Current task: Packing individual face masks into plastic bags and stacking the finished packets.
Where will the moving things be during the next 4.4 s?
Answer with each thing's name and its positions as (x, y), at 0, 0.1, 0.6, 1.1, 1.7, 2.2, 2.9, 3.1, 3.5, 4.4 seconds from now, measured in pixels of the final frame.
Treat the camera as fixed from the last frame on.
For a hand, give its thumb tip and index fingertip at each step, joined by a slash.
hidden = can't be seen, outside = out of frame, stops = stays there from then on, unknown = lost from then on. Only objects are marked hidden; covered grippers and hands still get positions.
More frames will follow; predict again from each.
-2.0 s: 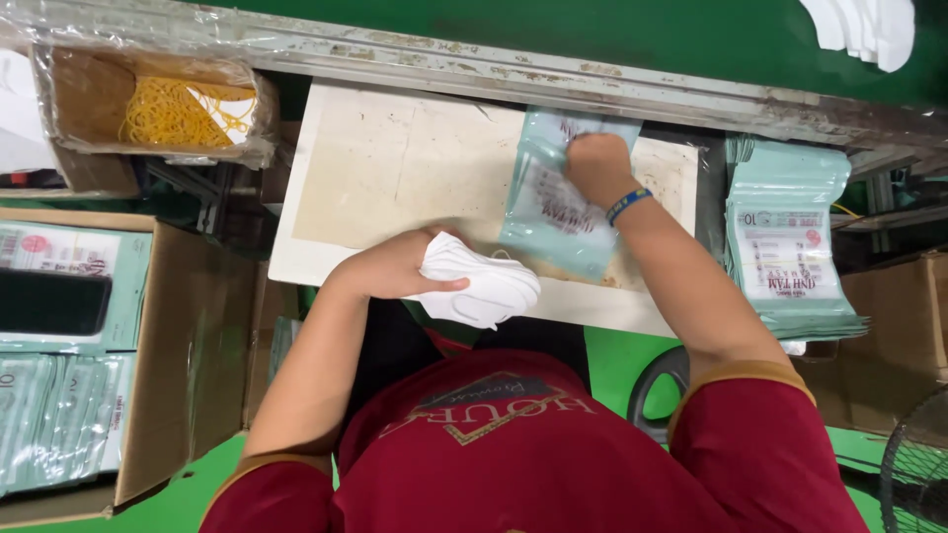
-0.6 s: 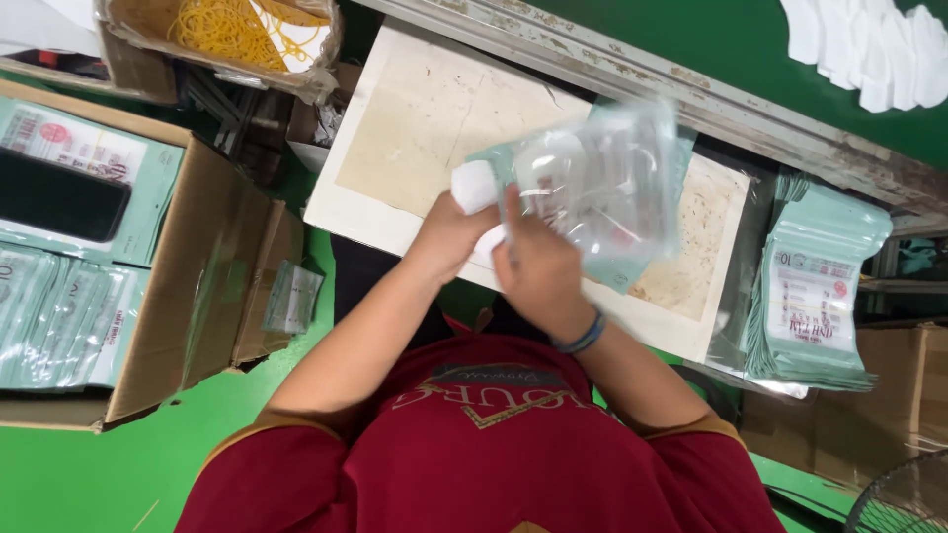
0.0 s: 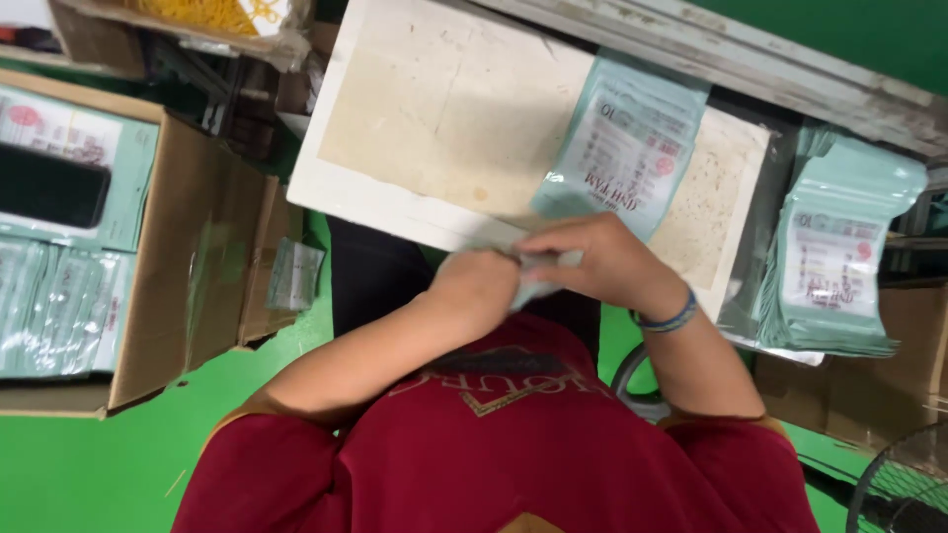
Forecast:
stack of white face masks: (528, 261) (538, 278) (540, 293) outside outside stops
teal printed plastic bag: (536, 275) (541, 267) (543, 281) outside outside stops
thin pile of teal plastic bags: (625, 148) (625, 148) (625, 148) (625, 148) (621, 165) (623, 168) (624, 168) (622, 170) (638, 168) (638, 168)
left hand: (514, 290)/(508, 279) (523, 264)/(515, 241) (526, 263)/(514, 254) outside (558, 221)/(554, 155) (554, 234)/(555, 169) (552, 229)/(552, 164) (544, 218)/(545, 154) (483, 194)/(473, 142) (484, 193)/(481, 154)
right hand: (533, 287)/(518, 236) (542, 262)/(535, 232) (563, 257)/(563, 243) (734, 194)/(736, 176) (676, 213)/(683, 193) (665, 218)/(693, 192) (649, 217)/(677, 190) (649, 218)/(675, 191) (643, 220)/(671, 192) (679, 173)/(735, 115)

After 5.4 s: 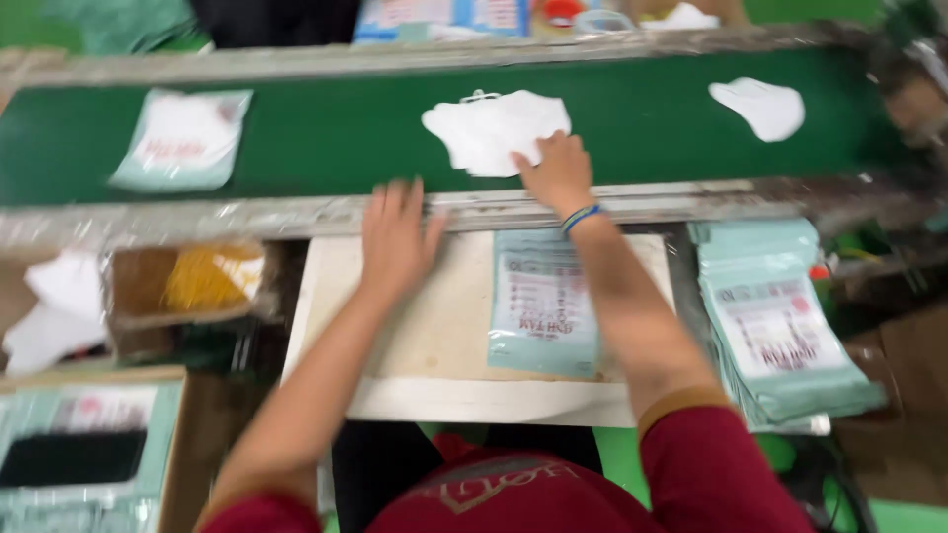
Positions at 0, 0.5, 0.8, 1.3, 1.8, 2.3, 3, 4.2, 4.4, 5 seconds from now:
stack of white face masks: (496, 130) (493, 117) (461, 192) (439, 354) (473, 372) (453, 357) (529, 441) (497, 350) (488, 370) (519, 421)
teal printed plastic bag: hidden hidden hidden hidden (539, 290) (539, 290) (530, 307) (508, 333) (510, 335) (510, 409)
left hand: (444, 220)/(418, 194) (502, 141)/(461, 114) (472, 244)/(454, 194) (440, 366)/(418, 319) (445, 442)/(447, 332) (454, 379)/(457, 365) (546, 437)/(551, 395) (518, 362)/(521, 343) (511, 392)/(515, 373) (487, 414)/(481, 393)
right hand: (518, 157)/(541, 144) (513, 157)/(523, 142) (508, 228)/(505, 184) (444, 345)/(444, 327) (480, 397)/(468, 367) (561, 360)/(554, 340) (549, 330)/(533, 321) (517, 367)/(511, 334) (509, 400)/(506, 364) (516, 413)/(509, 394)

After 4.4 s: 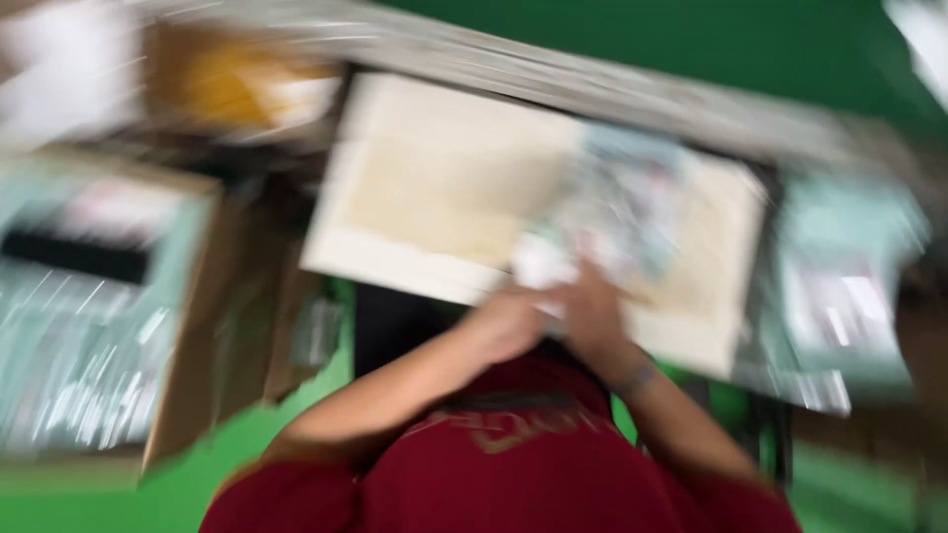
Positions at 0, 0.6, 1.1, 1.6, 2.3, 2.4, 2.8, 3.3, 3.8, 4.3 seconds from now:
stack of white face masks: (542, 264) (569, 331) (560, 329) outside stops
teal printed plastic bag: (592, 237) (574, 319) (572, 320) outside stops
stack of white face masks: hidden hidden hidden outside outside (594, 32) (494, 198) (540, 223) (480, 211) (541, 321)
left hand: (551, 288)/(559, 270) (541, 314)/(539, 290) (517, 288)/(512, 283) (453, 57)/(463, 48) (621, 24)/outside (596, 94)/(580, 19) (490, 233)/(482, 150) (512, 261)/(506, 184) (470, 239)/(472, 213) (519, 310)/(530, 301)
right hand: (553, 299)/(560, 261) (572, 321)/(569, 299) (615, 296)/(610, 274) outside (694, 1)/outside (635, 61)/(664, 1) (497, 227)/(507, 183) (519, 222)/(524, 188) (615, 232)/(609, 217) (592, 237)/(595, 229)

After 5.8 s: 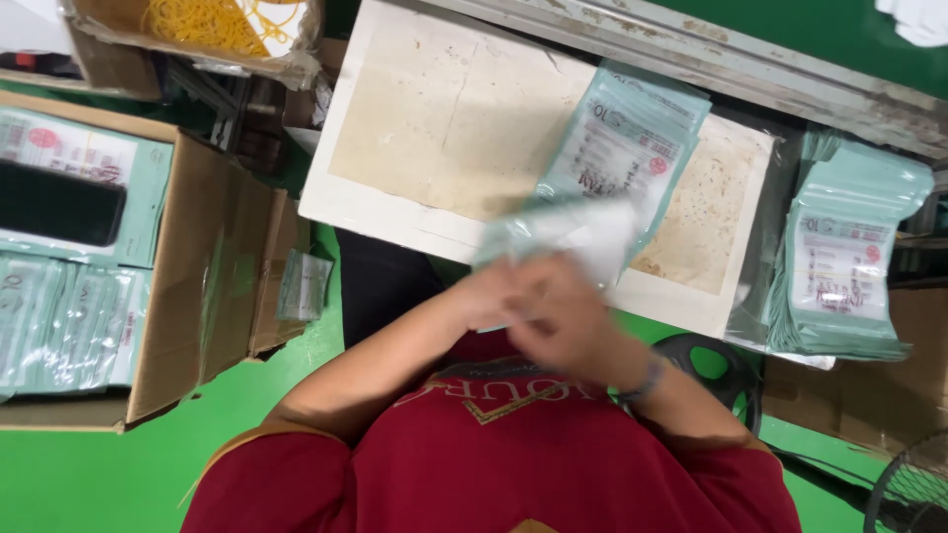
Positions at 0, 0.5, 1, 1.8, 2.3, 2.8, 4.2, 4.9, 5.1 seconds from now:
stack of white face masks: (581, 249) (529, 374) (570, 108) outside stops
teal printed plastic bag: (563, 244) (560, 332) (557, 99) outside stops
stack of white face masks: (918, 21) (918, 21) (918, 21) outside outside (541, 177) (569, 289) (578, 249) (539, 220)
teal printed plastic bag: hidden (626, 188) (626, 188) (626, 188) (626, 188) (626, 188) (636, 173) (632, 183) (643, 224)
left hand: (546, 287)/(563, 271) (567, 289)/(561, 271) (460, 123)/(472, 108) outside outside (513, 226)/(514, 114) (532, 285)/(562, 220) (541, 255)/(552, 222) (530, 229)/(529, 205)
right hand: (525, 303)/(517, 272) (593, 281)/(594, 269) (711, 192)/(731, 154) outside outside (532, 217)/(538, 168) (596, 240)/(601, 228) (608, 208)/(595, 196) (592, 204)/(587, 178)

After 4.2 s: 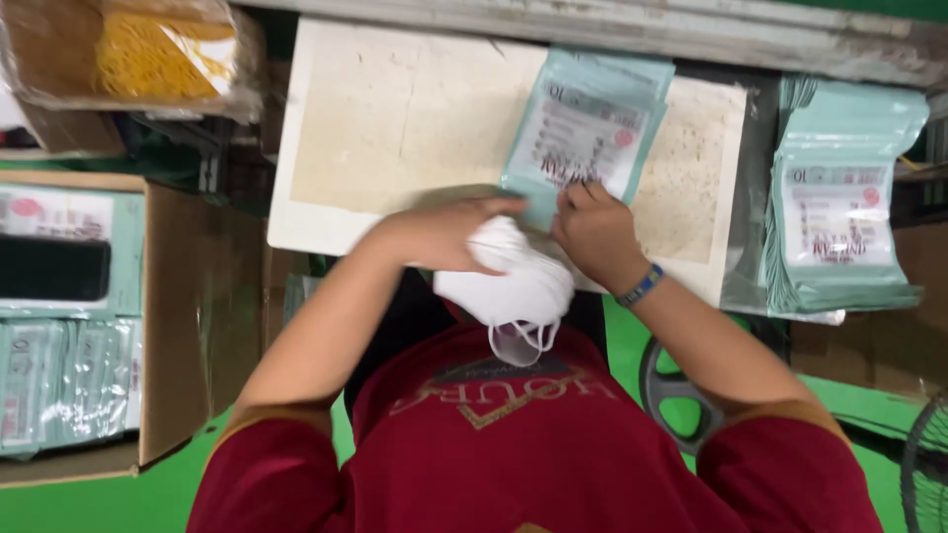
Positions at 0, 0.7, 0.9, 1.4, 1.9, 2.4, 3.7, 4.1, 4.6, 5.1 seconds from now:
stack of white face masks: (508, 281) (509, 238) (471, 213) (480, 225) (507, 226) (515, 323) (504, 334) (516, 320) (546, 302) outside
teal printed plastic bag: (584, 145) (570, 159) (589, 199) (535, 186) (501, 236) (529, 301) (514, 309) (527, 300) (555, 277) outside
left hand: (494, 278)/(516, 207) (494, 248)/(504, 211) (481, 223)/(479, 198) (488, 201)/(481, 186) (519, 248)/(530, 237) (505, 296)/(514, 274) (505, 292)/(498, 278) (509, 296)/(494, 285) (505, 301)/(490, 281) (254, 57)/(266, 40)
right hand: (557, 220)/(561, 207) (554, 188)/(539, 178) (536, 187)/(528, 161) (511, 220)/(508, 166) (482, 290)/(471, 228) (544, 269)/(532, 245) (544, 255)/(537, 237) (577, 237)/(571, 227) (633, 211)/(620, 201) (681, 222)/(665, 217)

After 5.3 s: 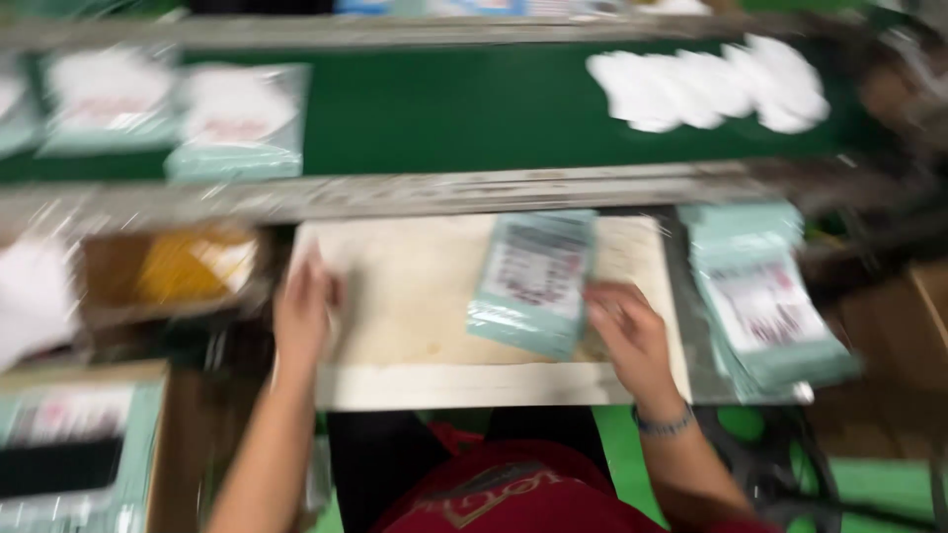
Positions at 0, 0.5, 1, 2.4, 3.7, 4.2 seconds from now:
stack of white face masks: (667, 89) (662, 52) (480, 107) (452, 343) (478, 448) (522, 402)
left hand: (317, 272)/(316, 248) (421, 301)/(420, 271) (472, 97)/(426, 115) (468, 369)/(424, 305) (446, 413)/(450, 366) (516, 411)/(520, 353)
right hand: (597, 310)/(590, 296) (661, 80)/(698, 76) (502, 125)/(511, 112) (469, 350)/(457, 318) (512, 349)/(498, 334) (538, 318)/(537, 310)

